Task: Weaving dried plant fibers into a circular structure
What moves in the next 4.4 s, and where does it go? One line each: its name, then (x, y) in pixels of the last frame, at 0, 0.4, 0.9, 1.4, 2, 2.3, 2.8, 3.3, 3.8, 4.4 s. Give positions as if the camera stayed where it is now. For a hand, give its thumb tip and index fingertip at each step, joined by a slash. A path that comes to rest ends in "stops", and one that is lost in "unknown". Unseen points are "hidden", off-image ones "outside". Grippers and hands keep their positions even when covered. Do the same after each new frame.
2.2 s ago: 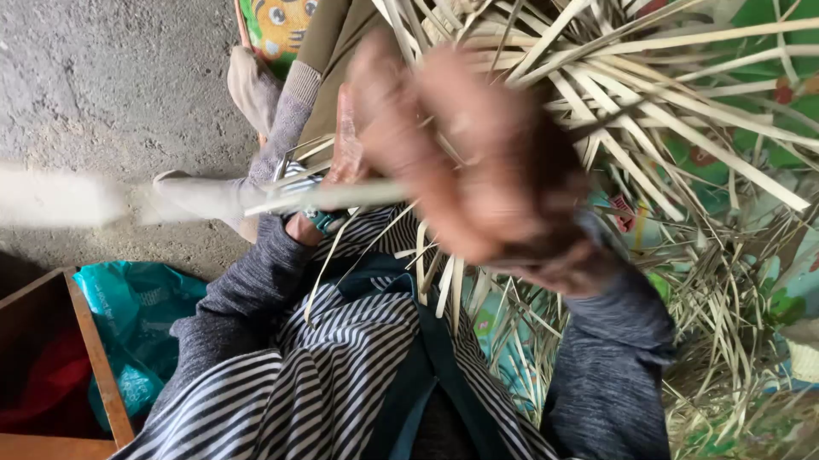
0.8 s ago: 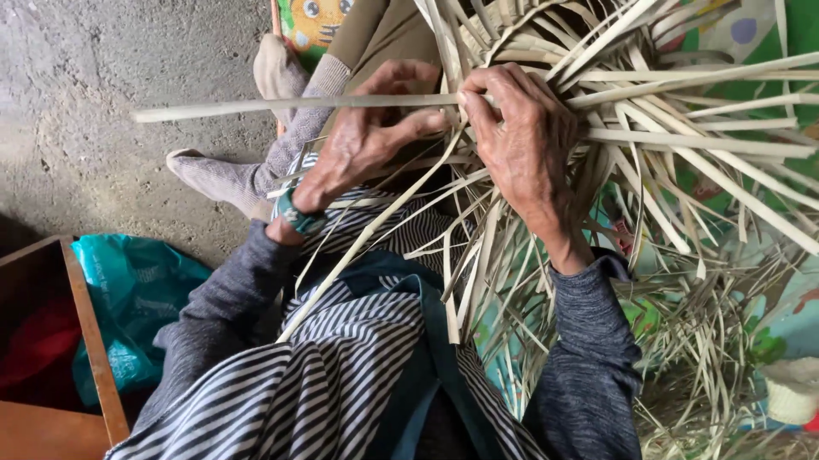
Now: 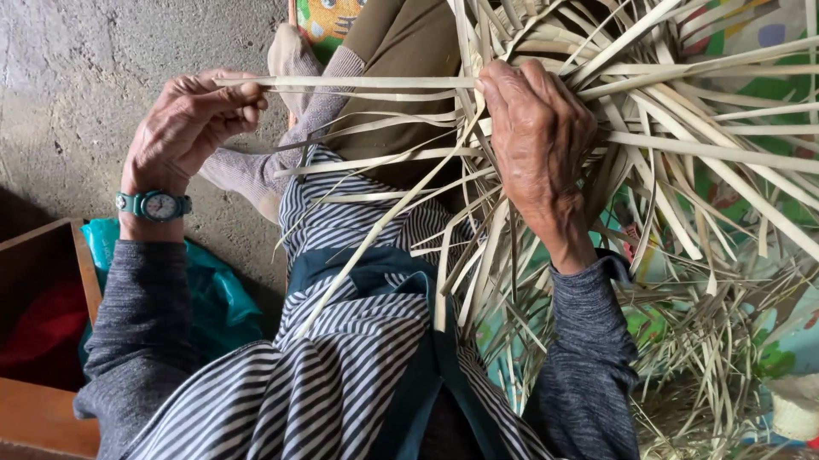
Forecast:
circular weaving of dried fiber strips: (548, 92) (552, 92) (556, 85) (566, 79) (578, 86) (573, 91) (561, 85) (564, 84) (564, 96) (578, 82)
left hand: (253, 92)/(261, 90) (289, 43)/(286, 40) (475, 78)/(467, 91) (477, 79)/(468, 95) (475, 98)/(469, 94) (475, 78)/(450, 104) (489, 94)/(483, 103) (483, 85)/(483, 91) (480, 84)/(477, 88) (473, 94)/(472, 99)
right hand: (478, 74)/(489, 76) (493, 67)/(502, 90) (504, 62)/(514, 57) (491, 102)/(479, 83) (481, 76)/(485, 54) (506, 100)/(485, 93) (490, 51)/(489, 46) (516, 72)/(537, 54) (498, 86)/(502, 74) (499, 72)/(497, 62)

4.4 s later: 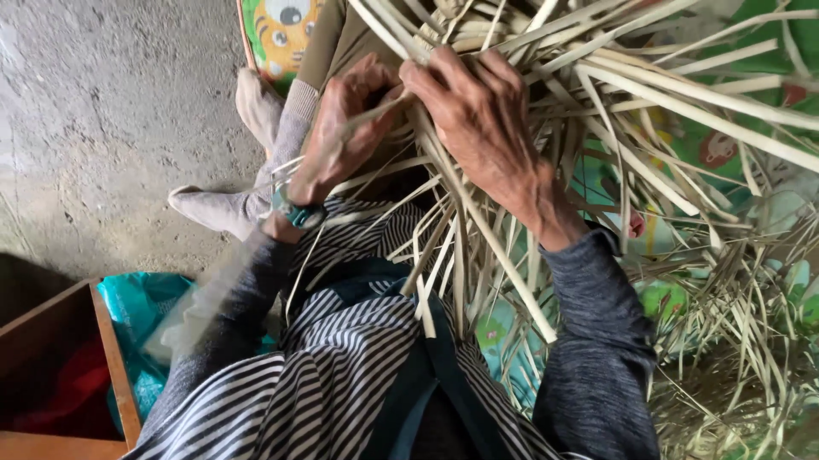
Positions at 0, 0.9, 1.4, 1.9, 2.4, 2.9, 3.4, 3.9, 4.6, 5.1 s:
left hand: (397, 101)/(399, 105) (410, 76)/(406, 97) (417, 81)/(406, 102) (417, 80)/(401, 104) (389, 93)/(401, 88) (402, 87)/(413, 87) (408, 78)/(404, 84) (409, 91)/(406, 83) (409, 78)/(400, 87) (413, 67)/(412, 93)
right hand: (418, 75)/(412, 67) (422, 133)/(433, 133) (447, 141)/(455, 125) (369, 179)/(420, 101) (433, 147)/(418, 98) (433, 142)/(424, 93) (517, 75)/(508, 54) (417, 57)/(404, 38) (416, 70)/(419, 62) (415, 78)/(409, 66)

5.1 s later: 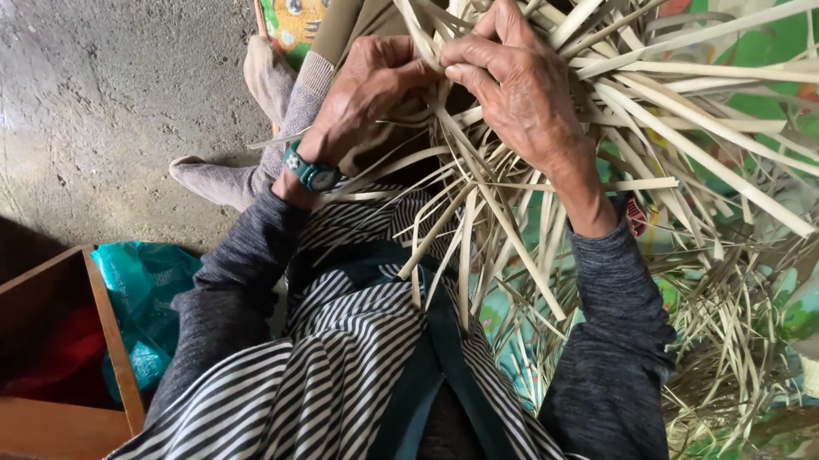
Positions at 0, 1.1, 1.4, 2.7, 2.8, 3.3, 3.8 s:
left hand: (448, 56)/(443, 83) (412, 73)/(418, 90) (418, 74)/(408, 97) (428, 84)/(416, 91) (423, 76)/(412, 85) (431, 78)/(418, 89) (425, 71)/(416, 93)
right hand: (448, 67)/(443, 55) (472, 61)/(482, 58) (448, 112)/(462, 70) (427, 59)/(420, 58) (443, 69)/(418, 66) (417, 65)/(422, 72) (408, 31)/(433, 44)

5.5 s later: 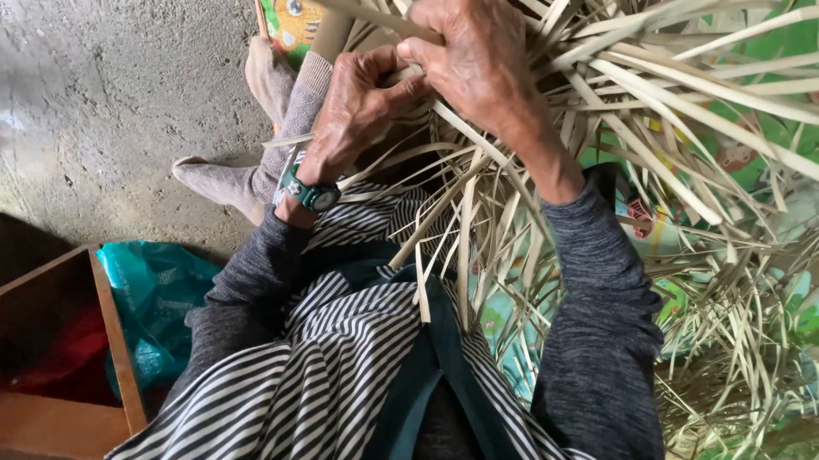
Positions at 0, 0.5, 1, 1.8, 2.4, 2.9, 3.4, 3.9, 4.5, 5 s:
left hand: (437, 77)/(437, 77) (416, 53)/(409, 77) (430, 49)/(422, 69) (423, 51)/(419, 71) (409, 55)/(408, 59) (405, 50)/(405, 75) (418, 50)/(395, 86) (415, 52)/(398, 82) (412, 60)/(393, 91) (422, 61)/(400, 93)
right hand: (398, 41)/(446, 52) (443, 114)/(454, 104) (442, 136)/(442, 105) (481, 111)/(476, 84) (431, 33)/(440, 39) (427, 38)/(427, 32) (460, 33)/(451, 4) outside/(471, 16) (480, 21)/outside (443, 61)/(460, 65)

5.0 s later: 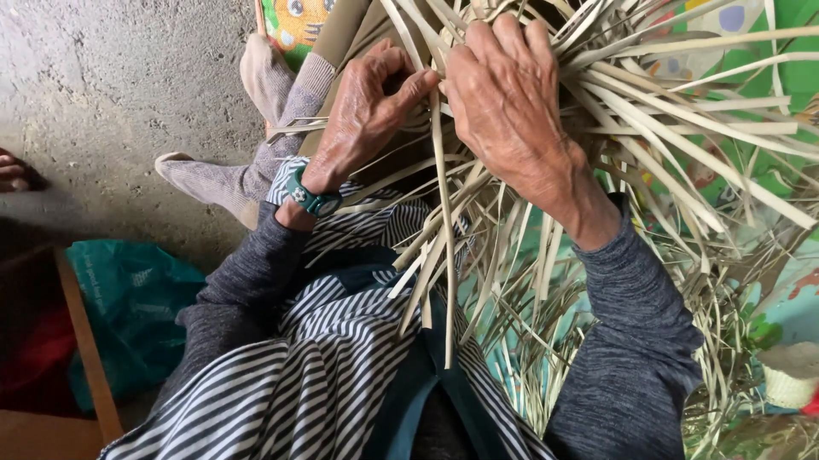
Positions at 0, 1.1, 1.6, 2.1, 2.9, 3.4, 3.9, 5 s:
circular weaving of dried fiber strips: (514, 77) (515, 77) (513, 75) (521, 74) (516, 78) (527, 80) (533, 83) (571, 119)
left hand: (435, 71)/(410, 100) (434, 75)/(417, 97) (428, 92)/(412, 92) (443, 82)/(436, 90) (444, 73)/(454, 60) (451, 74)/(442, 96) (457, 80)/(453, 84) (520, 77)/(510, 68)
right hand: (453, 73)/(469, 77) (453, 52)/(453, 56) (432, 43)/(434, 55) (449, 17)/(437, 20) (442, 54)/(453, 57) (438, 117)/(461, 88) (486, 176)/(532, 149) (548, 164)/(582, 153)

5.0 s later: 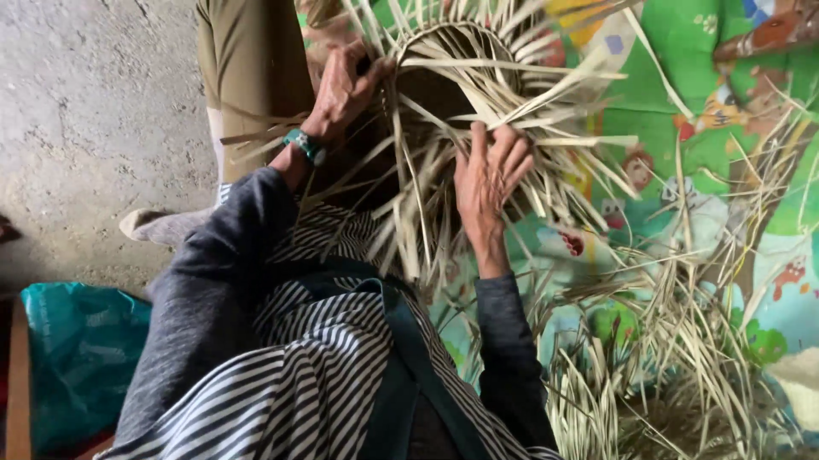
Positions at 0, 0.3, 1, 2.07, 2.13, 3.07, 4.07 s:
circular weaving of dried fiber strips: (458, 92) (449, 75) (404, 37) (428, 50) (428, 45) (428, 40) (438, 59)
left hand: (395, 51)/(394, 54) (382, 48)/(381, 54) (336, 42)/(340, 48) (364, 42)/(370, 42) (364, 44)/(371, 41) (369, 54)/(361, 70) (378, 43)/(386, 36)
right hand: (460, 145)/(481, 125) (490, 155)/(516, 122) (353, 64)/(345, 57) (390, 60)/(386, 68) (385, 63)/(382, 61) outside (380, 59)/(382, 51)

